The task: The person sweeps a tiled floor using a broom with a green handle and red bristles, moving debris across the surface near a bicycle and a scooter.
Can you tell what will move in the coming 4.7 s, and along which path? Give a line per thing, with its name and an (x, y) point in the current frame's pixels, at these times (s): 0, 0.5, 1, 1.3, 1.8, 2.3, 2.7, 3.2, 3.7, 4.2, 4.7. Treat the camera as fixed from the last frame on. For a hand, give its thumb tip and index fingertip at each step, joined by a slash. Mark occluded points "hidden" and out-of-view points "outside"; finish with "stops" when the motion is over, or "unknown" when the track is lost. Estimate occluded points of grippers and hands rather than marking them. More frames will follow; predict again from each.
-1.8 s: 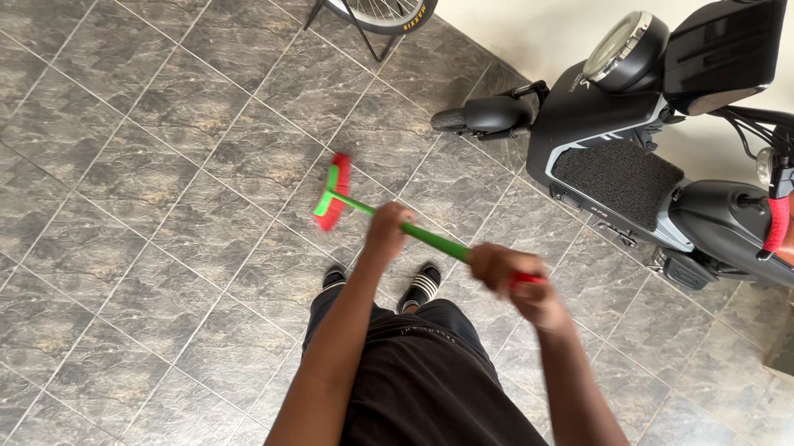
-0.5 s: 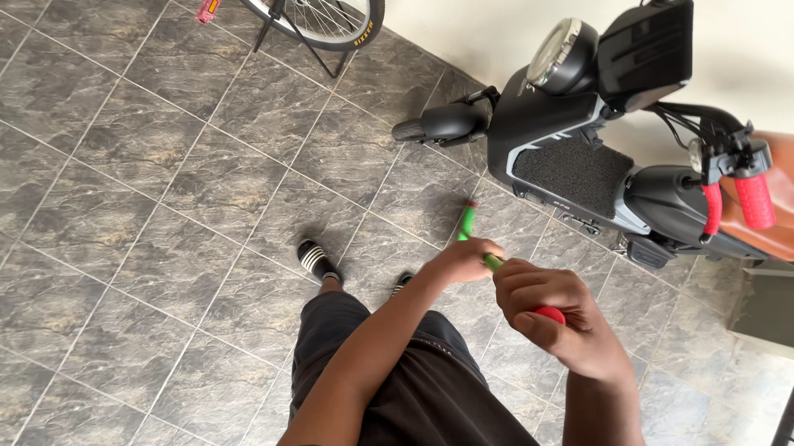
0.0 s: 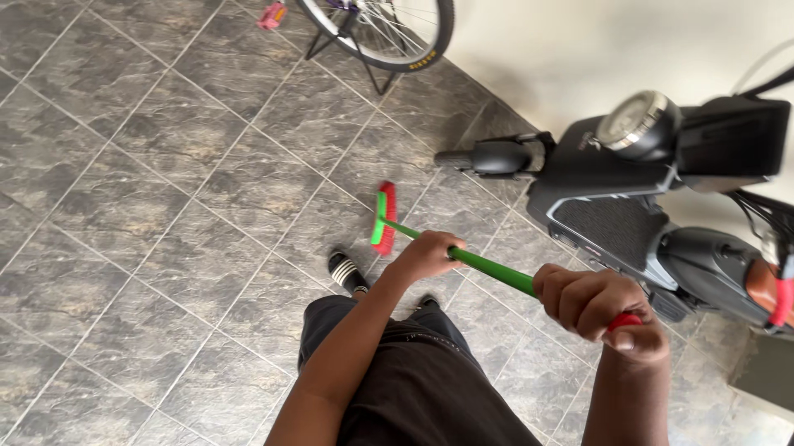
green broom with red bristles: (457, 254) (314, 207) (203, 170) (283, 155) (305, 155) (288, 101) (425, 35) (525, 38) (504, 36) (411, 49) (444, 6)
left hand: (464, 264)/(455, 258) (334, 220)/(329, 212) (248, 161)/(244, 177) (355, 158)/(344, 184) (361, 162)/(350, 183) (314, 113)/(305, 128) (448, 62)/(431, 89) (540, 76)/(522, 90) (507, 73)/(498, 81) (412, 87)/(408, 85) (462, 35)/(455, 66)
right hand: (619, 334)/(601, 341) (398, 230)/(405, 248) (256, 158)/(278, 196) (289, 130)/(337, 169) (333, 157)/(356, 177) (385, 16)/(387, 71) outside (568, 36)/(588, 52) outside/(637, 7) outside outside

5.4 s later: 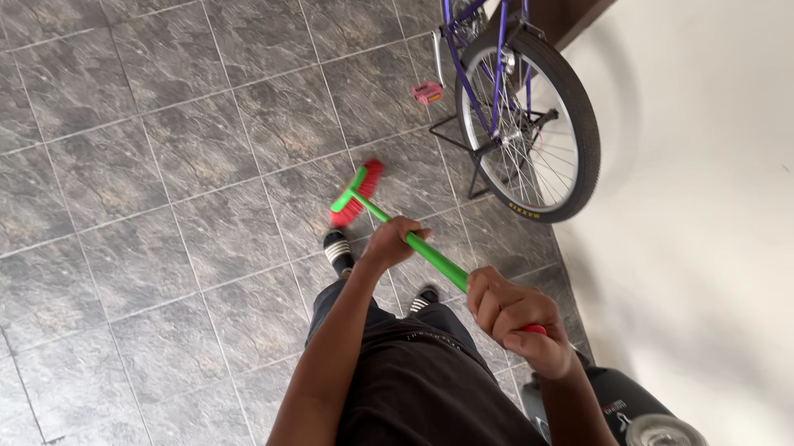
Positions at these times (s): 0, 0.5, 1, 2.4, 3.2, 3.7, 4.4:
green broom with red bristles: (414, 242) (289, 148) (407, 161) (287, 13) (353, 81) (330, 76) (300, 68)
left hand: (429, 235)/(414, 242) (319, 146)/(307, 154) (460, 188)/(450, 203) (329, 45)/(323, 41) (381, 99)/(370, 110) (364, 100)/(353, 110) (331, 88)/(312, 66)
right hand: (511, 341)/(513, 343) (352, 194)/(359, 218) (458, 151)/(471, 187) outside (411, 50)/(423, 70) (358, 29)/(373, 67) (325, 85)/(336, 94)

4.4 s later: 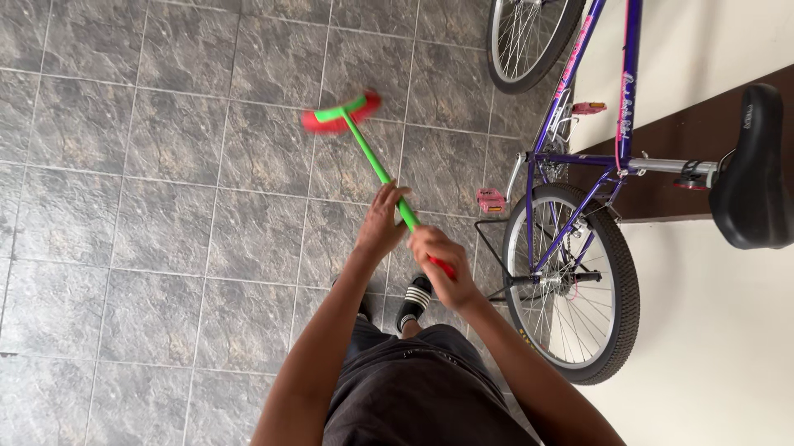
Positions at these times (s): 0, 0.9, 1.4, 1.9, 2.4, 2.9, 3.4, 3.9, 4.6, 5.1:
green broom with red bristles: (402, 206) (511, 257) (443, 193) (357, 111) (450, 140) (461, 197) (448, 179) (408, 145) (506, 216) (394, 117)
left hand: (417, 214)/(409, 190) (508, 257)/(502, 256) (455, 194)/(438, 205) (378, 121)/(366, 112) (483, 176)/(480, 184) (481, 217)/(469, 228) (460, 188)/(440, 199) (418, 147)/(397, 156) (521, 243)/(499, 252) (408, 133)/(398, 136)
right hand: (422, 258)/(427, 267) (651, 216)/(620, 267) (527, 216)/(507, 244) (385, 159)/(375, 174) (618, 81)/(557, 159) (552, 201)/(536, 238) (531, 217)/(511, 241) (476, 182)/(464, 213) (570, 226)/(561, 261) (445, 141)/(425, 161)

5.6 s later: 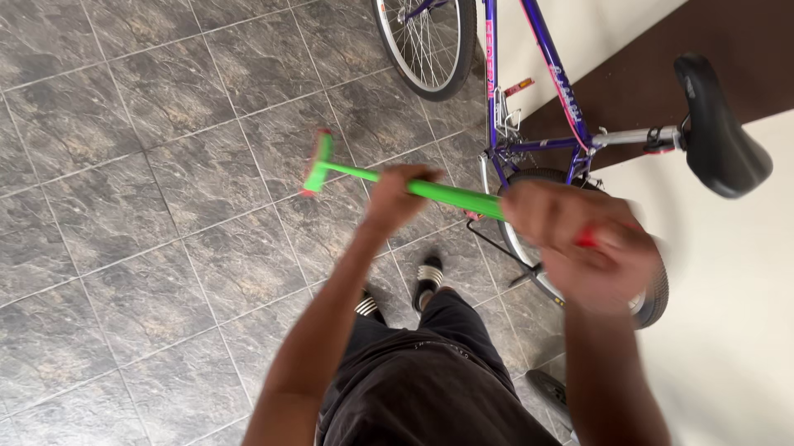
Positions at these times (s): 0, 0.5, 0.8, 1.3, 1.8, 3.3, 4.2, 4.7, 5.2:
green broom with red bristles: (418, 188) (492, 126) (434, 92) (326, 98) (387, 244) (417, 434) (358, 431) (243, 362) (247, 428)
left hand: (438, 180)/(437, 181) (514, 136)/(507, 148) (445, 108)/(435, 121) (329, 102)/(322, 111) (396, 216)/(391, 234) (388, 344)/(397, 358) (348, 369)/(353, 370) (252, 290)/(257, 290) (265, 365)/(274, 363)
right hand: (613, 226)/(581, 256) (582, 92)/(576, 129) (563, 29)/(545, 67) (407, 78)/(413, 91) (525, 74)/(506, 129) outside (315, 414)/(348, 399) outside/(314, 438) (121, 370)/(192, 350)

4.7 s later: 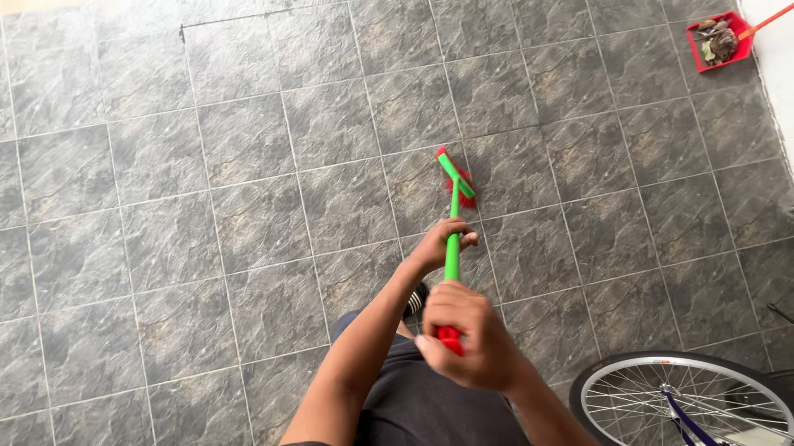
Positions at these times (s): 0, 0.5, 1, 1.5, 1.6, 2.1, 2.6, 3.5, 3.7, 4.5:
green broom with red bristles: (453, 243) (397, 237) (286, 210) (332, 117) (334, 115) (298, 128) (327, 149) (529, 68) (469, 64) outside
left hand: (480, 239)/(475, 239) (414, 239)/(408, 243) (309, 214)/(307, 215) (387, 148)/(390, 152) (388, 148)/(390, 151) (341, 165)/(341, 165) (355, 173)/(353, 174) (524, 129)/(520, 127) (461, 122)/(463, 116) (425, 61)/(424, 66)
right hand: (424, 340)/(444, 338) (563, 217)/(543, 253) (348, 181)/(352, 209) (247, 119)/(260, 134) (225, 135)/(242, 140) (423, 62)/(393, 122) (416, 98)/(404, 127) (667, 53)/(615, 109) outside/(629, 57) outside

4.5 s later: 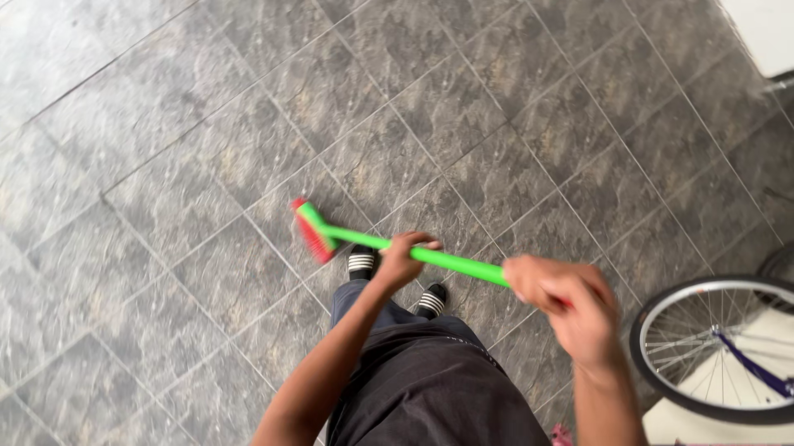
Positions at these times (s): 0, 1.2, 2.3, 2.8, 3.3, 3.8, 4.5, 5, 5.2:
green broom with red bristles: (419, 254) (273, 247) (420, 205) (413, 208) (450, 127) (520, 242) (546, 217) (604, 373) (580, 335)
left hand: (437, 246)/(436, 245) (297, 248)/(292, 247) (449, 223)/(426, 225) (431, 217)/(412, 228) (461, 139)/(456, 132) (510, 267)/(500, 270) (530, 225)/(529, 205) (558, 359)/(555, 359) (549, 325)/(541, 322)
right hand: (555, 280)/(566, 309) (358, 195)/(357, 226) (672, 295)/(602, 324) (538, 226)/(530, 259) (436, 189)/(443, 205) outside/(751, 367) (562, 318)/(567, 340) outside outside

